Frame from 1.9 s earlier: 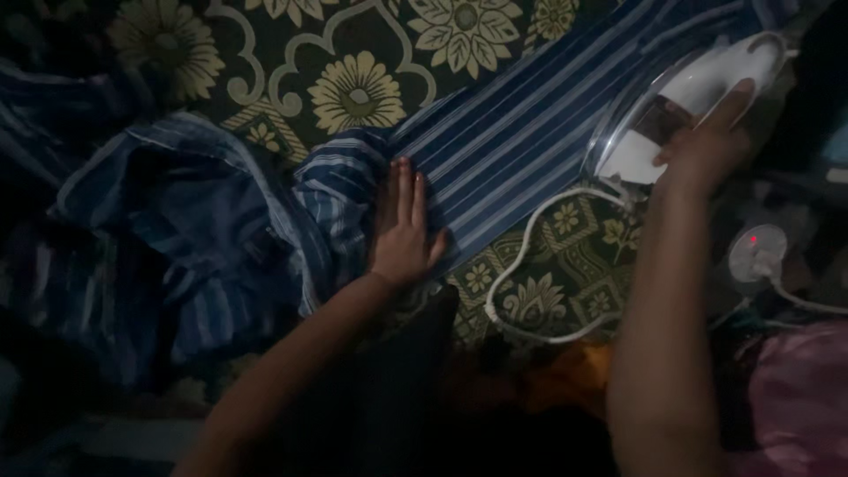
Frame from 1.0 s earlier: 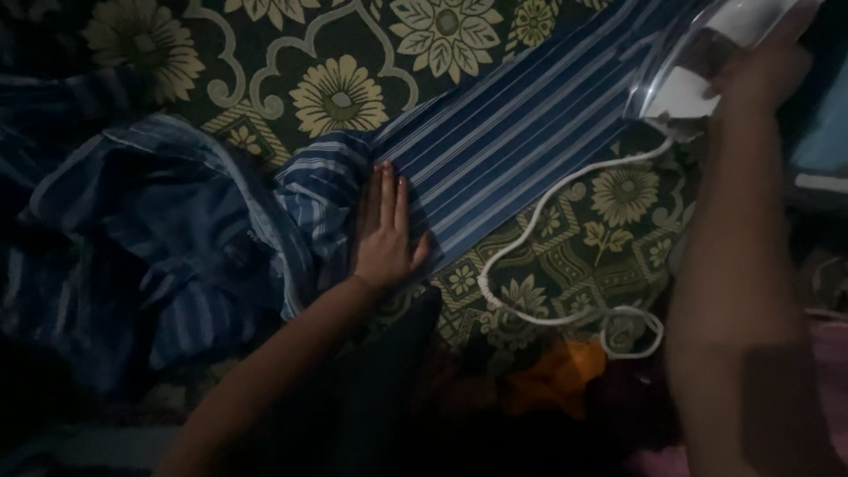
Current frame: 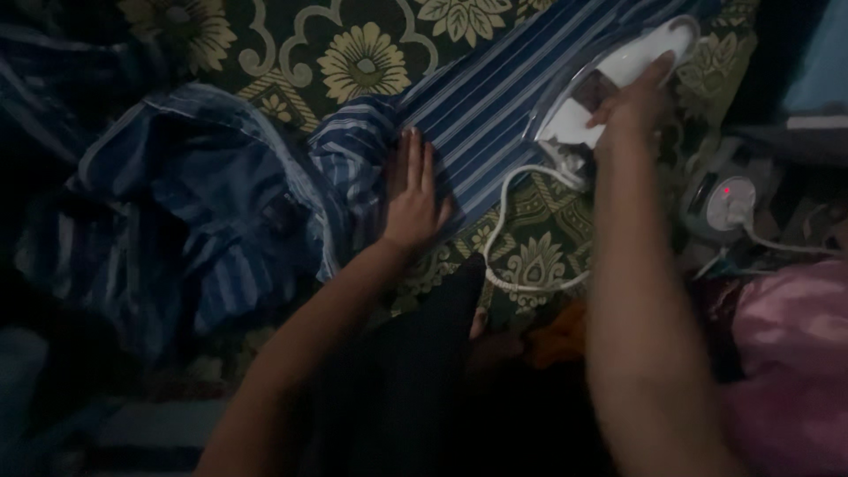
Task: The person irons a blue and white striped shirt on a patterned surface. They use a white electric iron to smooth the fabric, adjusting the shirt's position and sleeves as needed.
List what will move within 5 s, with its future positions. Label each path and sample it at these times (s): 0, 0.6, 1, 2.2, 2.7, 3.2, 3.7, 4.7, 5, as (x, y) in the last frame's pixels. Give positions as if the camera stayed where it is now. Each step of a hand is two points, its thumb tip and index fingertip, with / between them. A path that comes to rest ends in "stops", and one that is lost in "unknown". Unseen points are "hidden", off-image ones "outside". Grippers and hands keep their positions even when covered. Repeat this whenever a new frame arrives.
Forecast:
white electric iron: (610, 90) (531, 190) (559, 150) (546, 81) (493, 125) (457, 131) (446, 181) (463, 93) (499, 48)
blue and white striped shirt: (265, 192) (270, 181) (275, 179) (252, 169) (252, 170) (252, 173) (251, 170) (255, 163) (262, 157)
left hand: (448, 199)/(426, 143) (418, 222)/(416, 178) (413, 227)/(417, 180) (398, 224)/(404, 185) (397, 227)/(401, 188) (376, 249)/(386, 220) (373, 254)/(385, 227) (414, 175)/(415, 155) (447, 176)/(416, 128)
right hand: (672, 53)/(619, 84) (557, 165)/(522, 185) (592, 131)/(553, 152) (578, 47)/(565, 29) (492, 116)/(508, 101) (459, 96)/(457, 101) (444, 151)/(445, 161) (455, 70)/(461, 80) (483, 16)/(515, 2)

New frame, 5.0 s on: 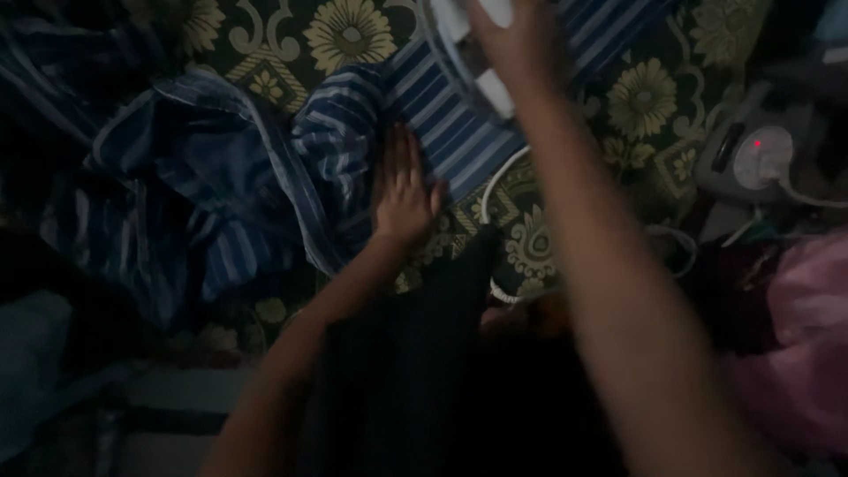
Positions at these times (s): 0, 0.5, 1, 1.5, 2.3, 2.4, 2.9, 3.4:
white electric iron: (474, 40) (633, 37) (742, 120) (717, 98) (672, 137) stops
blue and white striped shirt: (258, 172) (256, 171) (257, 159) (257, 159) (202, 162) (215, 160) (248, 141) (281, 156)
left hand: (443, 177)/(407, 130) (444, 187)/(407, 136) (434, 222)/(410, 173) (435, 223)/(406, 177) (124, 108)/(94, 52) (110, 98)/(98, 35) (156, 92)/(151, 52) (181, 114)/(166, 74)
right hand: (464, 2)/outside (645, 48)/(682, 15) (701, 144)/(703, 138) (693, 127)/(714, 123) (338, 259)/(318, 239) (330, 245)/(316, 230) (402, 128)/(397, 111) (470, 179)/(473, 160)

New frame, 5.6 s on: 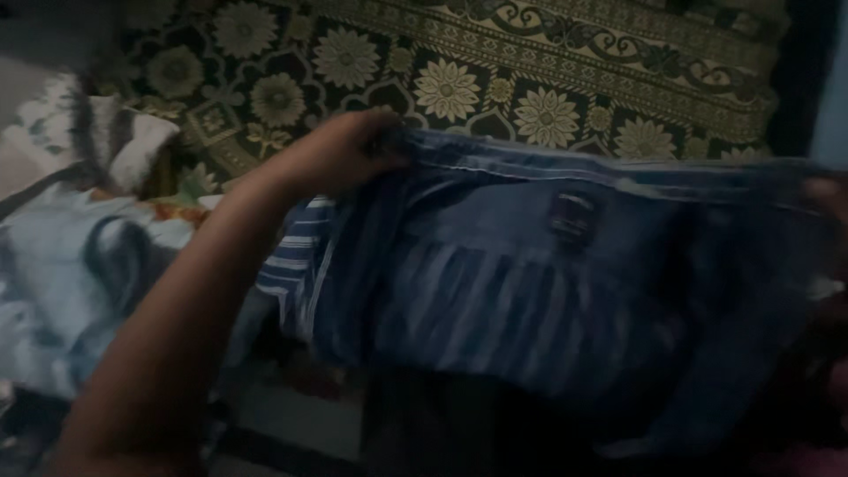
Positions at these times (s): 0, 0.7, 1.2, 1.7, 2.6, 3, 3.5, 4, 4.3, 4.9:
blue and white striped shirt: (530, 285) (500, 180) (513, 190) (489, 187) (492, 189) (484, 201) (487, 210) (474, 203) (499, 180) (477, 166)
left hand: (397, 156)/(402, 121) (473, 151)/(476, 123) (457, 191)/(431, 167) (398, 155)/(378, 138) (549, 331)/(552, 304) (545, 320)/(538, 303) (538, 315)/(544, 303) (461, 133)/(452, 96) (431, 109)/(423, 75) (426, 133)/(428, 111)

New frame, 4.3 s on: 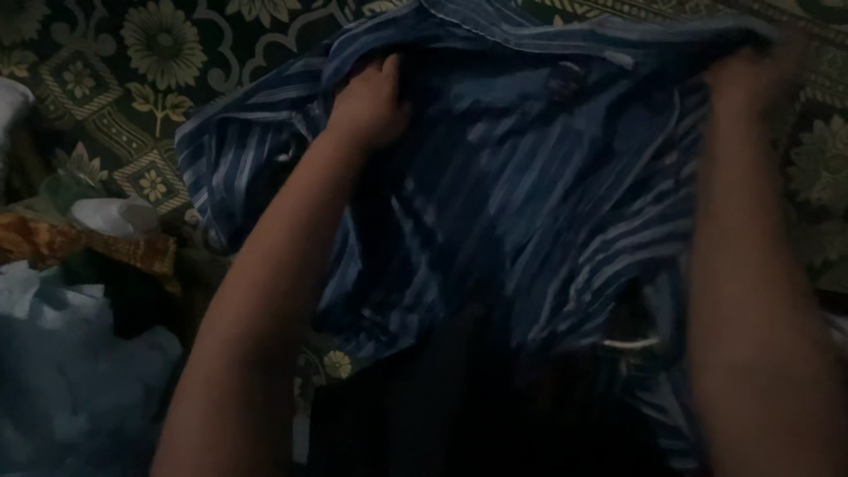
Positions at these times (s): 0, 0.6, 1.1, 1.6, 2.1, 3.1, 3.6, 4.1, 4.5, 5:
blue and white striped shirt: (497, 186) (470, 176) (468, 171) (491, 184) (493, 217) (502, 211) (506, 195) (525, 188) (511, 199) (523, 217)
left hand: (408, 102)/(395, 49) (402, 129)/(404, 96) (386, 120)/(386, 85) (437, 368)/(449, 336) (399, 347)/(411, 327) (417, 163)/(396, 128) (447, 86)/(435, 39) (508, 200)/(508, 142) (529, 355)/(547, 340) (462, 333)/(454, 297)
right hand: (763, 74)/(777, 74) (537, 159)/(578, 125) (564, 108)/(600, 76) (536, 351)/(547, 305) (560, 366)/(556, 354) (620, 164)/(653, 159) (604, 75)/(632, 41) (563, 216)/(597, 184) (830, 381)/outside outside

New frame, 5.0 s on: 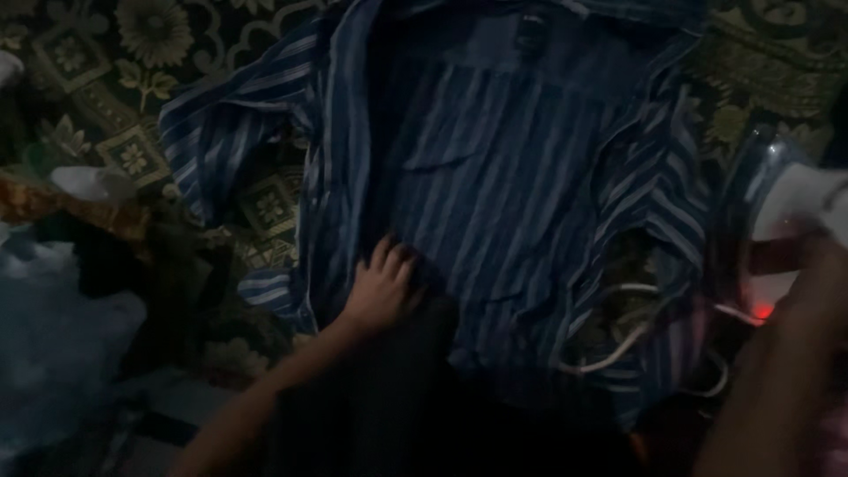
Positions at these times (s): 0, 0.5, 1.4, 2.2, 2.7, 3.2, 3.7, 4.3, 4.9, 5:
white electric iron: (782, 232) (505, 215) (424, 73) (394, 108) (381, 94) (355, 115) (334, 130) (302, 205) (340, 266) (357, 271)
blue and white striped shirt: (484, 186) (456, 176) (441, 167) (433, 162) (429, 171) (441, 162) (429, 156) (441, 153) (449, 155) (451, 160)
left hand: (422, 295)/(416, 260) (384, 314)/(390, 299) (389, 243)/(396, 221) (274, 71)/(286, 40) (298, 101)/(301, 56) (311, 192)/(284, 185) (257, 210)/(238, 198) (252, 229)/(242, 224) (257, 239)/(237, 230) (256, 242)/(228, 227)
right hand: (793, 271)/(805, 258) (527, 195)/(534, 196) (445, 54)/(455, 57) (408, 85)/(410, 92) (392, 67)/(396, 79) (368, 86)/(373, 95) (345, 109)/(352, 115) (295, 208)/(313, 201) (339, 298)/(343, 281) (362, 299)/(366, 286)

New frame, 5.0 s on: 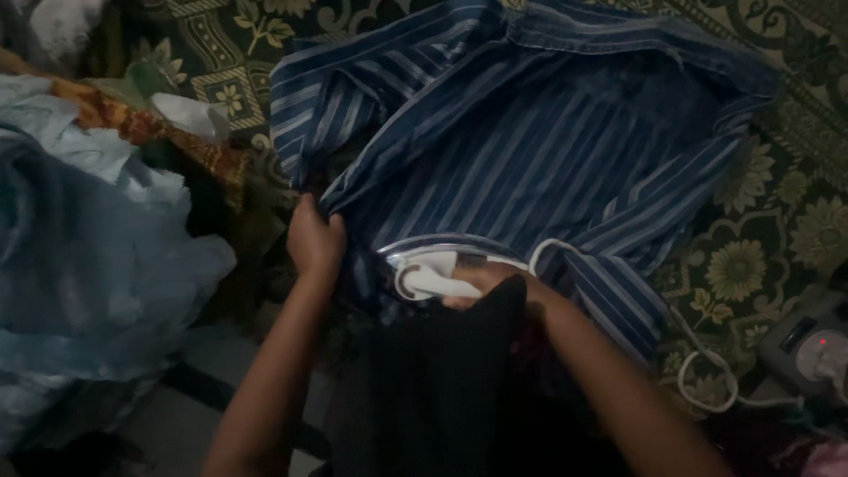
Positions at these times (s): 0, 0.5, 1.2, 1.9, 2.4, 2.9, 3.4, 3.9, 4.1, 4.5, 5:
white electric iron: (448, 269) (569, 282) (493, 155) (589, 236) (595, 119) (607, 137) (627, 157) (624, 190) (624, 212) (691, 140) (632, 241)
left hand: (335, 214)/(310, 193) (463, 197)/(465, 164) (412, 199)/(409, 164) (424, 222)/(436, 173) (523, 175)/(515, 129) (525, 178)/(517, 132) (518, 172)/(510, 125) (514, 170)/(507, 125) (513, 171)/(506, 124) (516, 171)/(509, 127) (519, 177)/(513, 129)
right hand: (447, 298)/(444, 283) (581, 287)/(571, 289) (505, 140)/(506, 151) (618, 220)/(607, 217) (619, 100)/(618, 117) (629, 113)/(630, 126) (653, 136)/(646, 152) (657, 175)/(640, 185) (658, 198)/(639, 207) (735, 116)/(701, 135) (652, 229)/(644, 222)

